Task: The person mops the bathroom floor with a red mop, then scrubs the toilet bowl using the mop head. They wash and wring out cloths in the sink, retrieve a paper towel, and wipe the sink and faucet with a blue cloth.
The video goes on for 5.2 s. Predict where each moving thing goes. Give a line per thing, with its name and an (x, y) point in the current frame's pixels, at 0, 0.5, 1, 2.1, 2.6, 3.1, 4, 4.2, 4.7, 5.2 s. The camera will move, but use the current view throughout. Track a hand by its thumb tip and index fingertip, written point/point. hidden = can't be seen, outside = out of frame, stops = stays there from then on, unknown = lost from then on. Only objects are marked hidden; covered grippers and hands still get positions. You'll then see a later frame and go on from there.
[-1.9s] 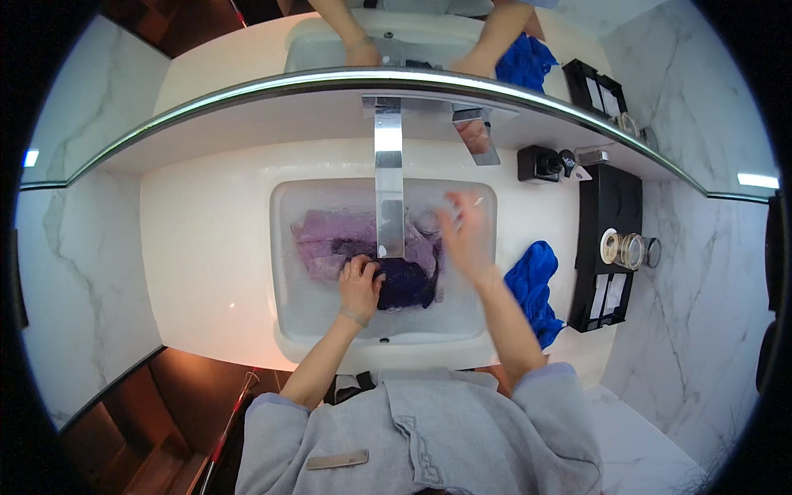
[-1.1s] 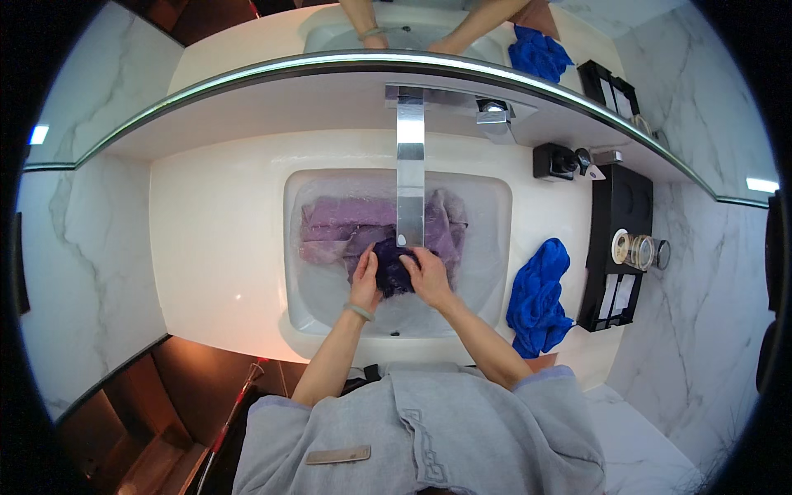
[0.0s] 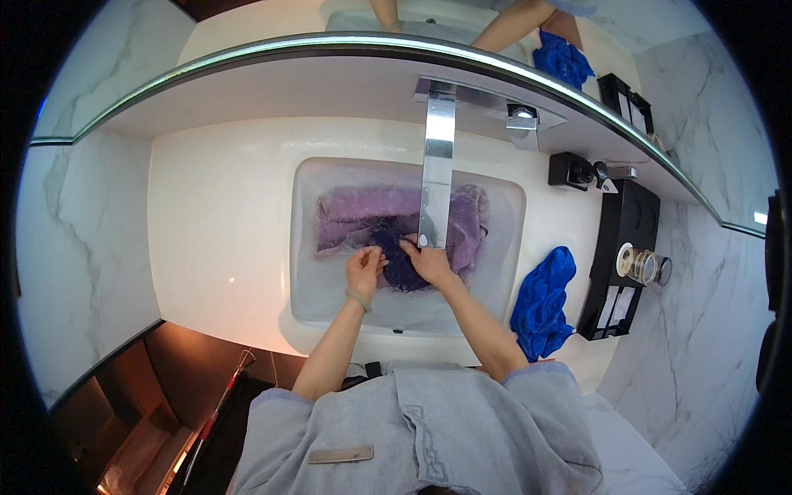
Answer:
dark purple cloth: (398, 257) (403, 255) (402, 253) (371, 254) (383, 227) (389, 222) (374, 241) (386, 257) (436, 305) (425, 289)
left hand: (379, 251)/(374, 247) (376, 263)/(376, 259) (369, 264)/(365, 257) (322, 273)/(319, 270) (326, 200)/(315, 190) (357, 248)/(365, 197) (371, 263)/(385, 263) (380, 268)/(404, 282) (391, 265)/(428, 276) (400, 285)/(428, 291)
right hand: (405, 245)/(407, 240) (424, 241)/(426, 238) (478, 238)/(476, 238) (415, 262)/(412, 242) (440, 227)/(444, 210) (449, 263)/(450, 247) (411, 285)/(412, 261) (419, 317)/(409, 295) (482, 318)/(477, 294) (461, 251)/(434, 238)

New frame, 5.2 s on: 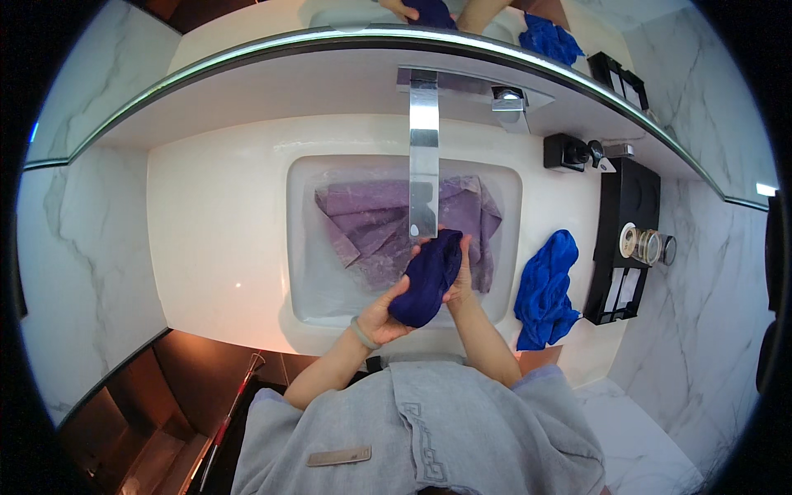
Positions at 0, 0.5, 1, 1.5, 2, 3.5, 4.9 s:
dark purple cloth: (427, 280) (409, 280) (420, 274) (436, 282) (427, 280) hidden hidden
light purple cloth: (398, 222) (398, 222) (398, 222) (398, 222) (398, 222) (448, 209) (397, 226)
left hand: (401, 277)/(430, 282) (398, 290)/(393, 261) (400, 262)/(401, 253) (487, 321)/(477, 318) (459, 320)/(458, 316) (340, 190)/(339, 182) (388, 274)/(389, 270)
right hand: (462, 240)/(434, 228) (418, 287)/(424, 275) (447, 249)/(442, 252) (412, 273)/(399, 277) (415, 261)/(409, 262) (467, 421)/(466, 421) (443, 250)/(448, 238)

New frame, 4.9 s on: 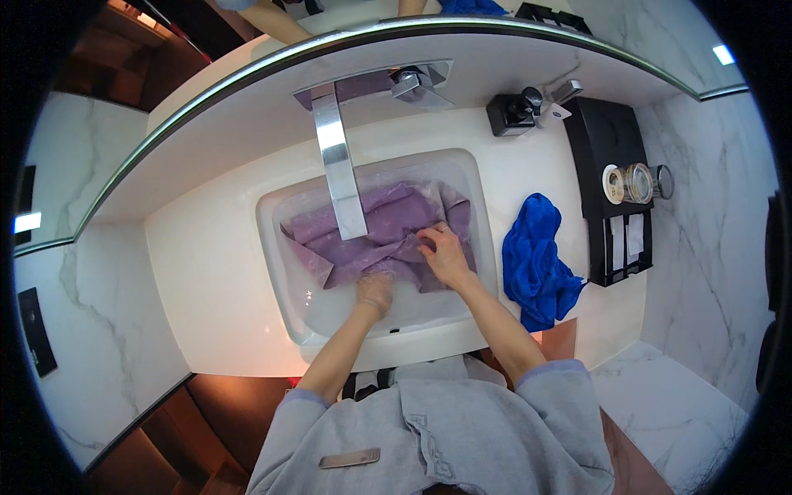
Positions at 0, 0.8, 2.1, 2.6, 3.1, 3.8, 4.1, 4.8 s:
light purple cloth: (379, 238) (393, 265) (383, 265) (375, 249) (377, 305) (402, 280) stops
left hand: (383, 285)/(383, 282) (326, 261)/(327, 246) (372, 259)/(352, 224) (352, 269)/(344, 255) (346, 246)/(388, 251) (357, 279)/(412, 282) (387, 290)/(412, 289) (392, 306)/(386, 268)
right hand: (421, 249)/(424, 236) (445, 238)/(444, 227) (410, 250)/(404, 226) (409, 265)/(394, 238) (389, 380)/(349, 361) (434, 231)/(411, 219) (427, 225)/(407, 223) (398, 260)/(404, 250)

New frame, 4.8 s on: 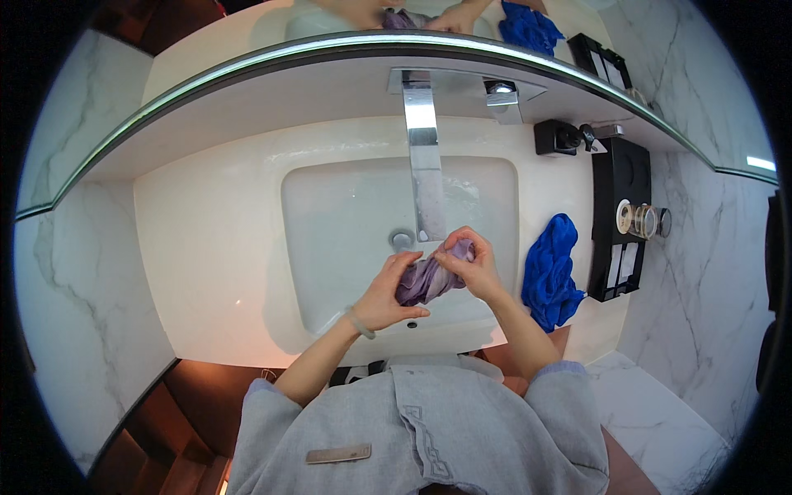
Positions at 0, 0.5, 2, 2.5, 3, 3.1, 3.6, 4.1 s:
light purple cloth: (433, 273) (402, 292) (392, 276) (375, 276) (393, 262) (395, 262) (396, 278) (408, 293)
left hand: (423, 304)/(418, 265) (416, 254)/(422, 271) (387, 239)/(395, 254) (366, 259)/(377, 250) (368, 243)/(367, 240) (371, 242)/(369, 240) (406, 272)/(398, 272) (463, 318)/(447, 321)
right hand: (438, 259)/(444, 250) (393, 353)/(389, 348) (404, 333)/(399, 329) (378, 325)/(386, 316) (414, 238)/(410, 238) (416, 238)/(413, 235) (400, 252)/(391, 246) (384, 277)/(369, 278)

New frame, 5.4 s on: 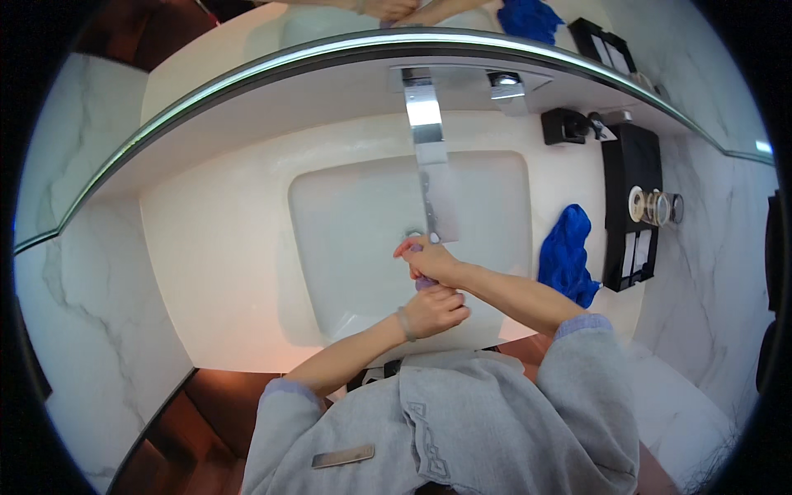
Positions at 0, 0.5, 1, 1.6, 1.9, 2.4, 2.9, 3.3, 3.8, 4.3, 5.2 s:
light purple cloth: (427, 282) (423, 305) (505, 412) (478, 433) (445, 419) (502, 422) (508, 394) (480, 431) hidden hidden hidden
red mop: hidden hidden hidden hidden hidden hidden hidden hidden (320, 448) (320, 448) (207, 469)
left hand: (460, 316)/(458, 312) (395, 315)/(427, 307) (503, 439)/(511, 418) (470, 428)/(475, 411) (436, 419)/(441, 405) (444, 434)/(449, 415) (421, 426)/(423, 414) (420, 420)/(422, 409) (367, 418)/(366, 408) (305, 429)/(307, 425) (232, 453)/(237, 451)
right hand: (403, 257)/(400, 261) (403, 399)/(409, 372) (488, 426)/(500, 406) (462, 447)/(481, 433) (428, 441)/(459, 422) (499, 424)/(506, 414) (503, 397)/(512, 391) (487, 429)/(492, 429) (512, 414)/(512, 414) (502, 405)/(502, 408) (256, 357)/(256, 350)

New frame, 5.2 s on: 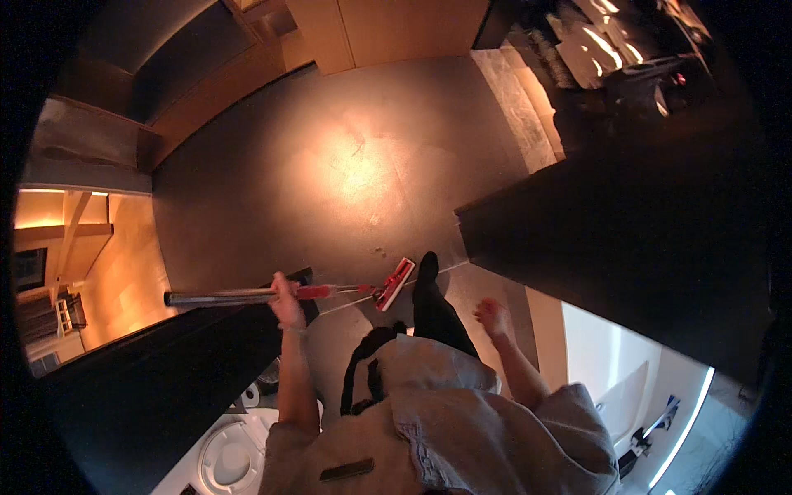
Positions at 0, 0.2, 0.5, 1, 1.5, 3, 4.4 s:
red mop: (307, 292) (303, 235) (313, 183) (342, 95) outside hidden hidden
left hand: (276, 276)/(285, 284) (292, 233)/(298, 249) (321, 165)/(321, 178) (343, 87)/(338, 95) outside outside unknown
right hand: (476, 307)/(477, 301) (393, 275)/(391, 284) (345, 215)/(335, 213) (363, 133)/(355, 140) outside unknown

